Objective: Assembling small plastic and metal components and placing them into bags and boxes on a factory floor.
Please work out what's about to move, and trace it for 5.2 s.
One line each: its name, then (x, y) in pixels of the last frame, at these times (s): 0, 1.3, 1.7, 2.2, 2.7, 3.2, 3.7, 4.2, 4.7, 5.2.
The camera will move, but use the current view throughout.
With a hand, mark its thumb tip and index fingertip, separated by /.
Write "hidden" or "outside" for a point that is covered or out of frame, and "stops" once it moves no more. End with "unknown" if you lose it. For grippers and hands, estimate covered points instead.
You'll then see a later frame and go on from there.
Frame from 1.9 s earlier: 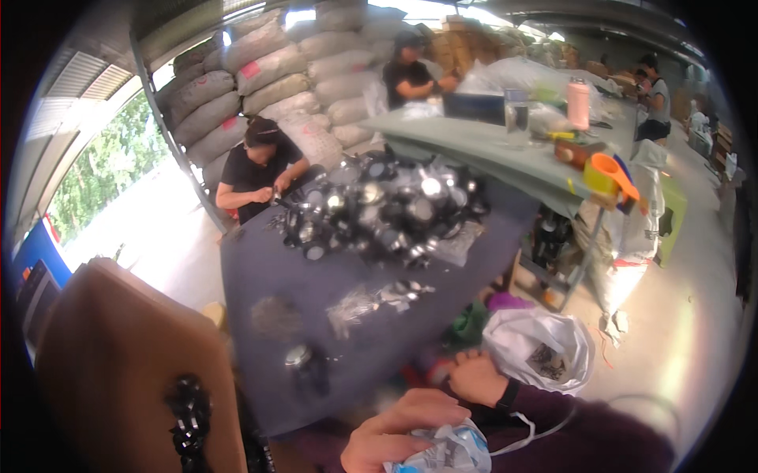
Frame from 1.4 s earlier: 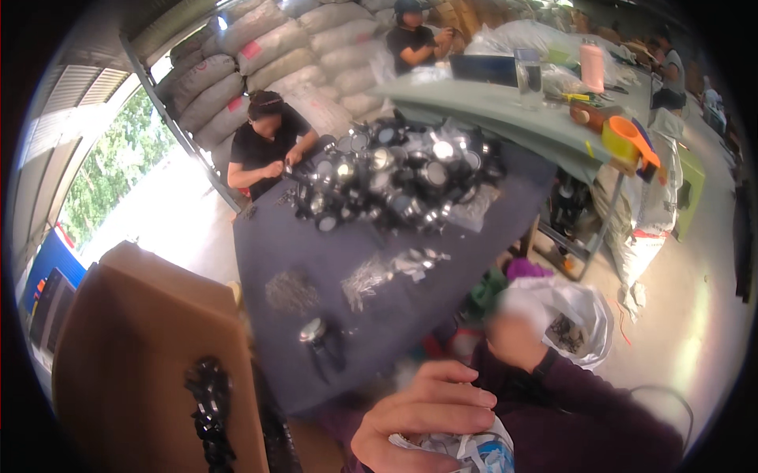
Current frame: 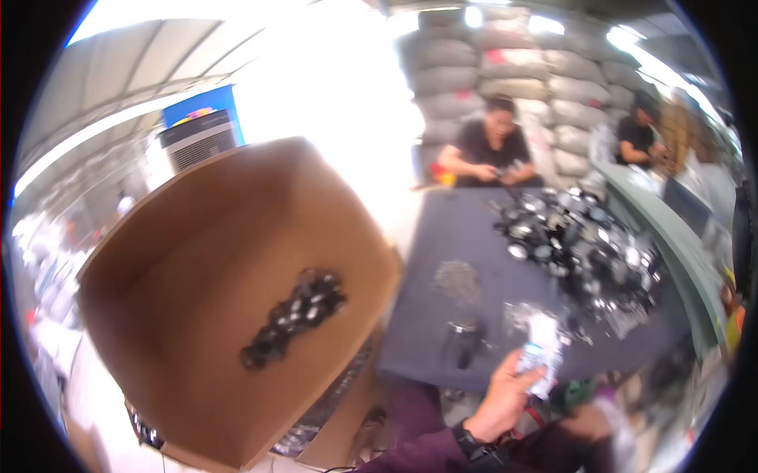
white ice pop in blue and white wrapper: (541, 352) (512, 309) (492, 304) (485, 271) (497, 192) (494, 194) (472, 190) (412, 154) (529, 246) (586, 294)
left hand: (544, 369)/(544, 352) (514, 325)/(513, 306) (492, 328)/(487, 296) (458, 327)/(435, 297) (439, 344)/(423, 324) (434, 348)/(422, 327) (434, 348)/(425, 329) (431, 348)/(423, 331) (426, 343)/(418, 330) (431, 341)/(422, 326)
right hand: (564, 429)/(571, 422) (530, 324)/(524, 322) (496, 321)/(491, 315) (491, 283)/(484, 275) (496, 198)/(495, 201) (484, 200)/(486, 205) (474, 193)/(474, 194) (417, 158)/(419, 157) (534, 267)/(534, 251) (581, 318)/(581, 298)

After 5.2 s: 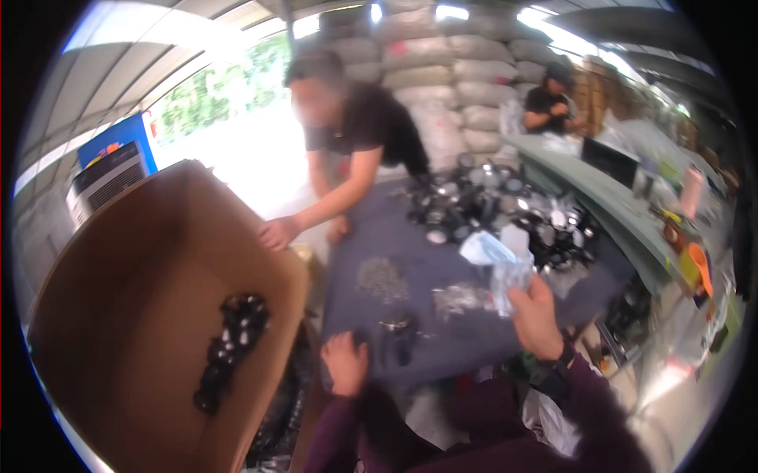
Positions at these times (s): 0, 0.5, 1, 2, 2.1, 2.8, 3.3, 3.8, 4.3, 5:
white ice pop in blue and white wrapper: (507, 266) (482, 288) (481, 301) (465, 307) (466, 306) (484, 308) (485, 310) (481, 311) (467, 317) (450, 338)
left hand: (362, 347)/(349, 335) (361, 346)/(346, 333) (361, 345)/(348, 333) (355, 348)/(343, 336) (355, 348)/(343, 335) (355, 346)/(343, 334) (355, 347)/(343, 335) (354, 349)/(345, 335) (396, 332)/(386, 315) (432, 342)/(432, 337)
right hand: (508, 291)/(503, 271) (490, 308)/(483, 294) (488, 317)/(481, 304) (470, 325)/(467, 313) (471, 326)/(468, 314) (487, 328)/(483, 316) (488, 330)/(484, 315) (485, 331)/(481, 314) (472, 338)/(470, 327) (457, 350)/(454, 339)

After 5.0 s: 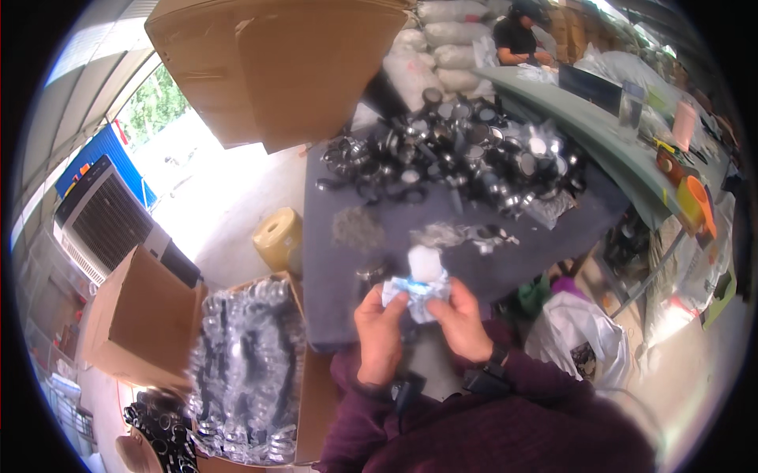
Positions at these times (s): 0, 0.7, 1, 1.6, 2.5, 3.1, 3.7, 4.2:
white ice pop in blue and white wrapper: (422, 286) (430, 282) (432, 280) (423, 289) (414, 297) (362, 316) (355, 313) (323, 323)
left hand: (403, 293)/(403, 287) (423, 300)/(423, 275) (431, 304)/(433, 281) (443, 313)/(441, 294) (432, 315)/(431, 301) (382, 322)/(371, 303) (379, 323)/(365, 303) (341, 330)/(324, 311)
right hand: (430, 300)/(428, 287) (436, 295)/(433, 277) (440, 291)/(436, 277) (438, 296)/(431, 283) (425, 323)/(422, 298) (435, 362)/(429, 346) (461, 349)/(468, 336) (472, 343)/(473, 336)

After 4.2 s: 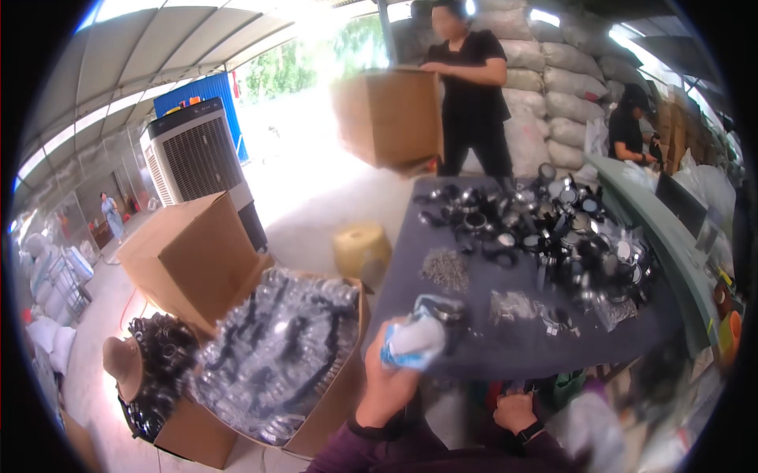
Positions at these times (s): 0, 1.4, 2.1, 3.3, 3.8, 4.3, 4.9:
white ice pop in blue and white wrapper: (413, 341) (477, 452) (417, 308) (418, 317) (417, 316) (401, 320) (437, 352)
left hand: (426, 353)/(420, 330) (469, 435)/(465, 415) (426, 327)/(424, 321) (420, 332)/(410, 323) (419, 330)/(410, 323) (414, 335)/(408, 325) (448, 370)/(448, 357)
right hand: (501, 411)/(504, 406) (497, 414)/(503, 408) (503, 411)/(509, 403) (500, 411)/(507, 399) (502, 412)/(507, 403) (497, 414)/(503, 404) (434, 373)/(432, 357)

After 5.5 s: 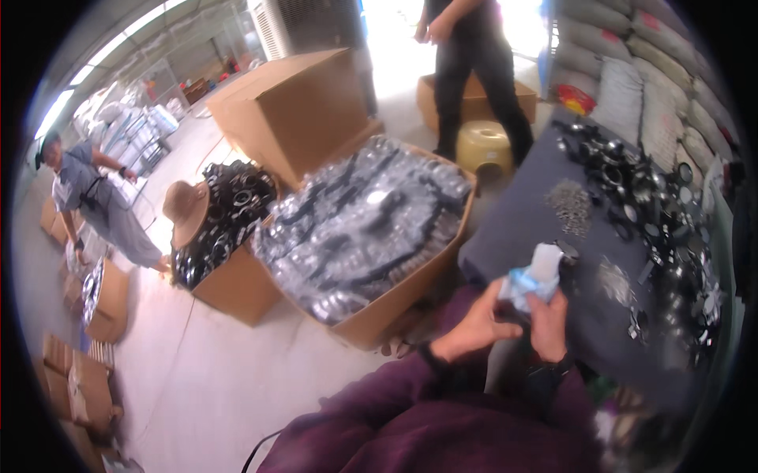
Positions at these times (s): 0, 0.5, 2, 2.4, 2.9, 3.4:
white ice pop in blue and white wrapper: (535, 279) (533, 245) (527, 261) (532, 253) (524, 248) (522, 248)
left hand: (515, 328)/(515, 281) (313, 320)/(298, 314) (407, 354)/(402, 345) (430, 370)/(425, 371) (393, 398)/(386, 409) (383, 406)/(378, 414)
right hand: (528, 292)/(528, 279) (526, 256)/(526, 247) (521, 274)/(527, 257) (531, 267)/(535, 252) (522, 261)/(525, 249) (519, 263)/(523, 250)

